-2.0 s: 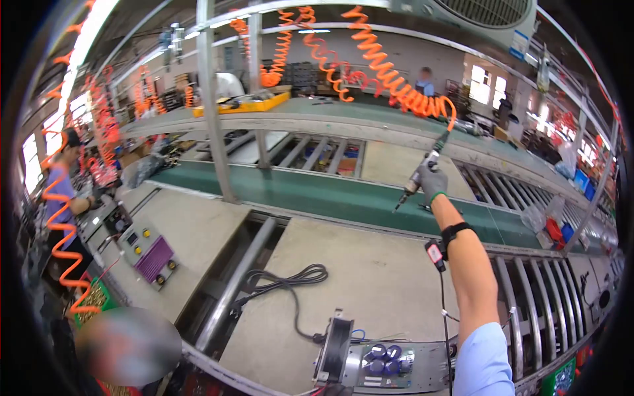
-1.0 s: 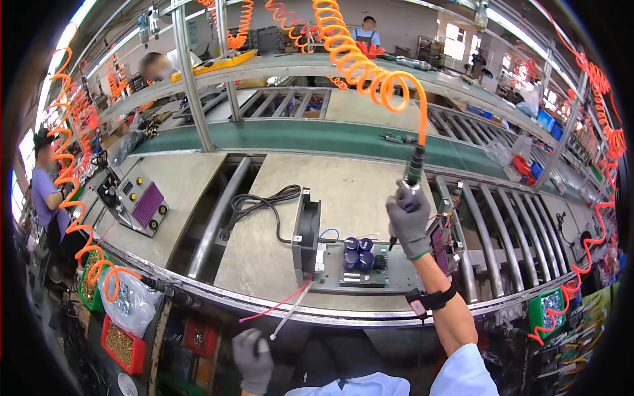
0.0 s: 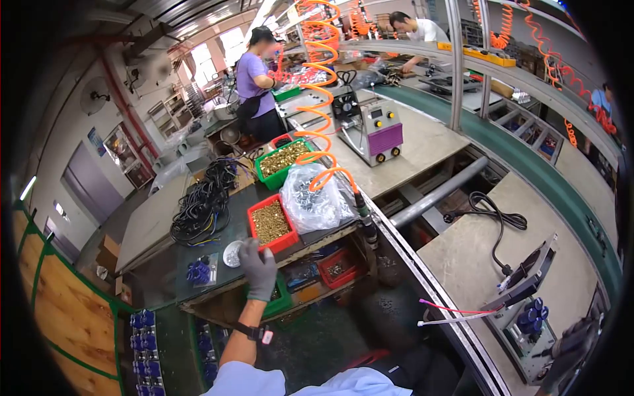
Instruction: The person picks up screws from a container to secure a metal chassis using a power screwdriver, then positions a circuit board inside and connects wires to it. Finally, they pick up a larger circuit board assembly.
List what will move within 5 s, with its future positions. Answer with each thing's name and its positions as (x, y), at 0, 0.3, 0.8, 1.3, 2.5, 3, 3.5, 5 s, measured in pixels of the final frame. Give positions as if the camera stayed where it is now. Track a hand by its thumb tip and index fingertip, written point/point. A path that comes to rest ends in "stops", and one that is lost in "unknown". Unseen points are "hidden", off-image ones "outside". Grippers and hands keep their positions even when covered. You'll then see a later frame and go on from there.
pneumatic power screwdriver: (574, 323) (569, 338) (557, 365) (547, 389) (545, 380) (572, 360) (572, 352) (561, 324)
small round white screw dish: (235, 253) (236, 250) (272, 263) (499, 373) stops
left hand: (267, 251)/(259, 241) (249, 254)/(224, 242) (285, 275)/(260, 247) (488, 388)/(513, 358) (490, 385)/(510, 366) (489, 386)/(511, 363) (489, 385)/(511, 361) (485, 385)/(506, 366)
right hand: (592, 325)/(586, 320) (574, 352)/(566, 331) (542, 354)/(550, 353) (541, 375)/(558, 368) (531, 367)/(544, 360) (562, 344)/(572, 340) (559, 338)/(566, 335) (546, 311)/(553, 306)

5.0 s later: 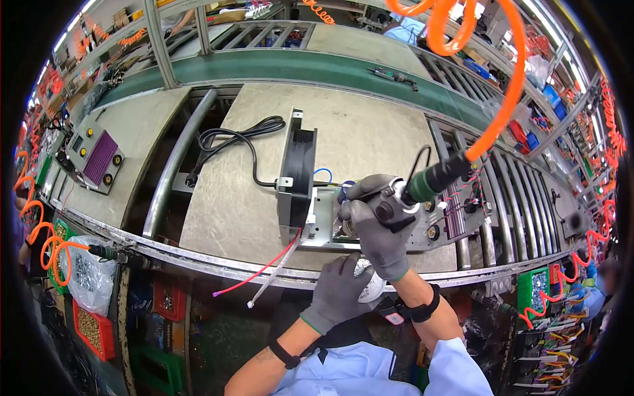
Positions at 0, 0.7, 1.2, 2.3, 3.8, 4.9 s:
pneumatic power screwdriver: (394, 203) (432, 226) (422, 252) (427, 149) (364, 129) (375, 44)
right hand: (352, 205)/(360, 193) (377, 228)/(386, 210) (389, 247)/(400, 231) (412, 145)/(418, 139) (341, 126)/(345, 119) (360, 19)/(365, 24)

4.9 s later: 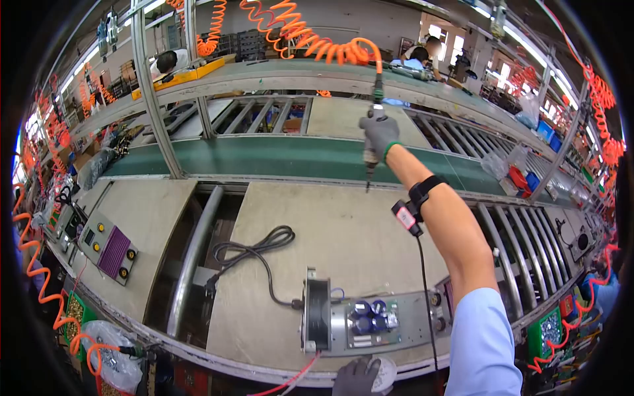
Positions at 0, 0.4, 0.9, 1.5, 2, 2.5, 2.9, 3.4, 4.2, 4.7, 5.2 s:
pneumatic power screwdriver: (374, 131) (382, 118) (377, 118) stops
small round white screw dish: (379, 373) (379, 373) (378, 372) (375, 372) (375, 372) (375, 372) (373, 372) outside outside outside outside
left hand: (389, 387)/(378, 361) (390, 386)/(379, 359) (395, 390)/(379, 362) outside outside outside outside/(347, 388) outside unknown
right hand: (360, 121)/(366, 124) (366, 116)/(373, 120) (377, 136)/(383, 129) (421, 345)/(418, 332) (417, 350)/(408, 347) (413, 354)/(411, 349) (370, 391)/(391, 358) outside outside/(338, 388) (410, 358)/(422, 341) (401, 356)/(406, 346)

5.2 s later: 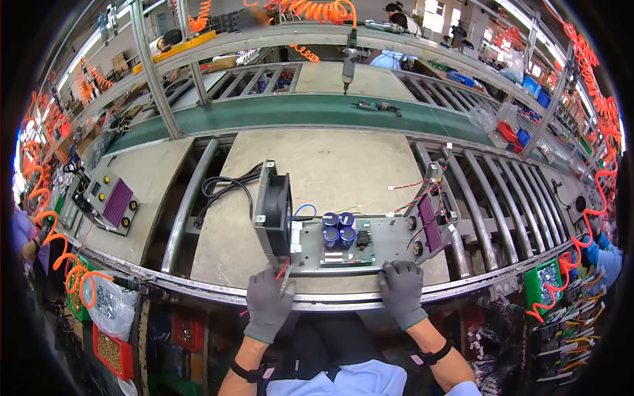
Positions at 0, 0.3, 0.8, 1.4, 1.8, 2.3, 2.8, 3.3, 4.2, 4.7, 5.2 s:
yellow-green ground wire: (346, 208) (346, 208) (332, 210) (318, 227) (324, 219) (331, 211) (350, 218) (359, 245) stops
brown wire with black sleeve: hidden hidden (319, 217) (317, 253) (316, 240) (313, 251) (321, 265) (331, 259) (334, 251) (342, 257) (333, 248)
left hand: (290, 285)/(273, 269) (276, 280)/(266, 272) (270, 279)/(262, 268) (288, 291)/(272, 268) (312, 240)/(321, 245) (315, 276)/(321, 282) (324, 300)/(333, 305) (337, 308)/(344, 307) (342, 258)/(337, 254) (337, 261)/(337, 250) (336, 262)/(337, 250)
right hand: (382, 277)/(386, 266) (370, 263)/(376, 248) (347, 209)/(350, 208) (322, 277)/(325, 277) (320, 285)/(324, 278) (335, 212)/(335, 211) (350, 226)/(348, 220) (338, 284)/(342, 292) (373, 262)/(370, 258) (366, 258)/(361, 252) (367, 257)/(361, 253)

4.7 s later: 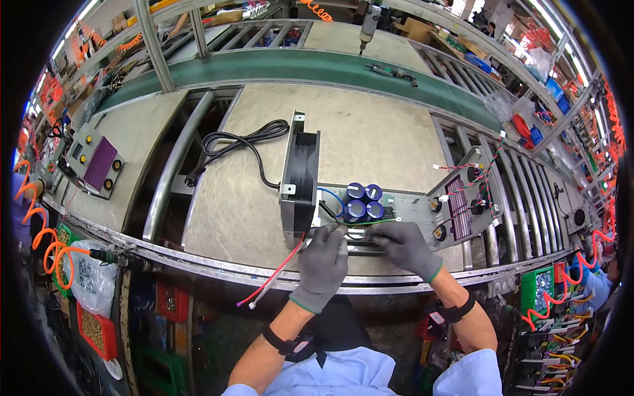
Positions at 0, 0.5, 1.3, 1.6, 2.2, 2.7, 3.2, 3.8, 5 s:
yellow-green ground wire: (369, 223) (369, 223) (369, 223) (369, 223) (338, 207) (333, 193) (335, 195) (338, 198) (334, 183)
brown wire with black sleeve: (345, 234) (337, 222) (347, 236) (348, 232) (321, 212) stops
left hand: (342, 240)/(343, 227) (340, 241)/(343, 227) (335, 241)/(337, 224) (332, 244)/(336, 225) (341, 234)/(329, 223) (340, 227)/(333, 225) (336, 230)/(332, 223) (332, 236)/(331, 226) (322, 244)/(331, 221)
right hand: (374, 239)/(369, 232) (376, 239)/(370, 233) (366, 241)/(367, 236) (365, 241)/(369, 235) (343, 192)/(343, 188) (333, 175)/(339, 171) (330, 198)/(330, 192) (338, 174)/(342, 163) (360, 227)/(377, 192)

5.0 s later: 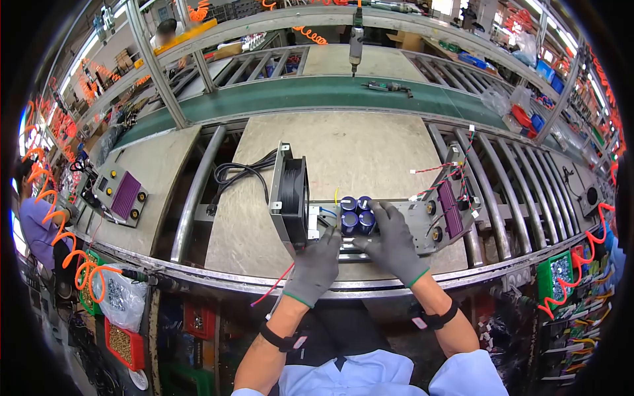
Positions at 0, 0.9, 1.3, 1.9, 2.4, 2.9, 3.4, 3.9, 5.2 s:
red wire with connector: (274, 284) (290, 271) (291, 270) (286, 280) (286, 280) (286, 280) (295, 268) (340, 285) (360, 251)
white ribbon cable: (276, 302) (295, 274) (317, 298) (352, 279) (357, 210) (351, 208) (351, 211) (351, 211) (343, 205)
left hand: (330, 253)/(336, 232) (286, 284)/(282, 279) (293, 287)/(290, 282) (344, 251)/(345, 259) (346, 240)/(342, 216) (344, 245)/(346, 220) (297, 270)/(295, 255) (339, 277)/(343, 280) (353, 258)/(362, 238)
right hand: (361, 234)/(372, 201) (345, 284)/(341, 271) (316, 293)/(315, 302) (362, 324)/(359, 328) (381, 240)/(379, 241) (372, 238)/(375, 236) (370, 241)/(373, 239) (368, 243)/(369, 238) (394, 257)/(394, 255)

